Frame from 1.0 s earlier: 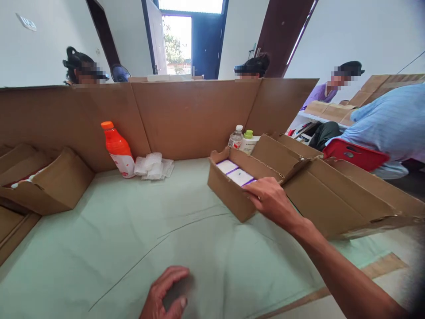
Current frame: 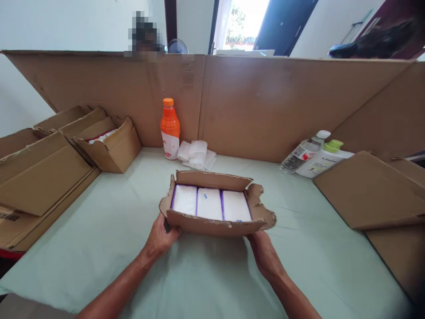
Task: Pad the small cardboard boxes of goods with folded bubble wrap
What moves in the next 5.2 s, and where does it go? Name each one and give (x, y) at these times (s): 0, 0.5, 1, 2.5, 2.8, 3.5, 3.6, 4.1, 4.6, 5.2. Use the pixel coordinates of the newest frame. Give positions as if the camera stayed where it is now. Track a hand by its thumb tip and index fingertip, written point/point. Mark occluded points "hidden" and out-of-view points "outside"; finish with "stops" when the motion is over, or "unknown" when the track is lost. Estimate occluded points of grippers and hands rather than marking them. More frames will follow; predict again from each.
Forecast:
small cardboard box of purple and white packs: (212, 209) (203, 197) (204, 197) hidden (190, 198) (197, 195) (197, 195) (198, 195) (195, 193) (198, 192)
long bubble wrap strip: hidden hidden (233, 156) (277, 217) stops
bubble wrap piece: hidden hidden hidden (225, 158) (230, 165) (226, 156) (230, 158) (226, 191) (219, 252) (192, 248)
left hand: (178, 227)/(176, 213) (171, 215)/(168, 202) (171, 214)/(166, 201) unknown

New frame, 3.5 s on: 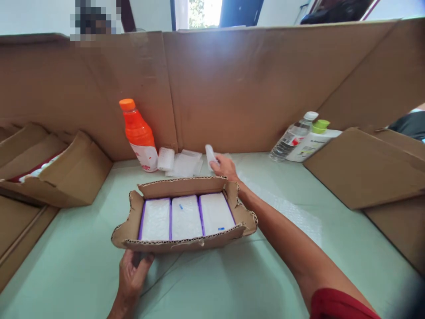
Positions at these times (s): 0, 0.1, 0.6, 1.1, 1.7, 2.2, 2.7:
bubble wrap piece: (211, 157) (216, 159) (220, 205) (227, 300) (192, 293) (196, 295) (197, 302)
left hand: (150, 252)/(146, 247) (149, 252)/(146, 245) (153, 248)/(153, 233) (147, 249)/(138, 227) outside/(176, 301) outside/(142, 293) outside/(155, 315)
right hand: (211, 164)/(210, 164) (218, 167)/(218, 167) (235, 213)/(236, 214) outside outside/(196, 301) (241, 294)/(241, 283) (245, 316)/(232, 294)

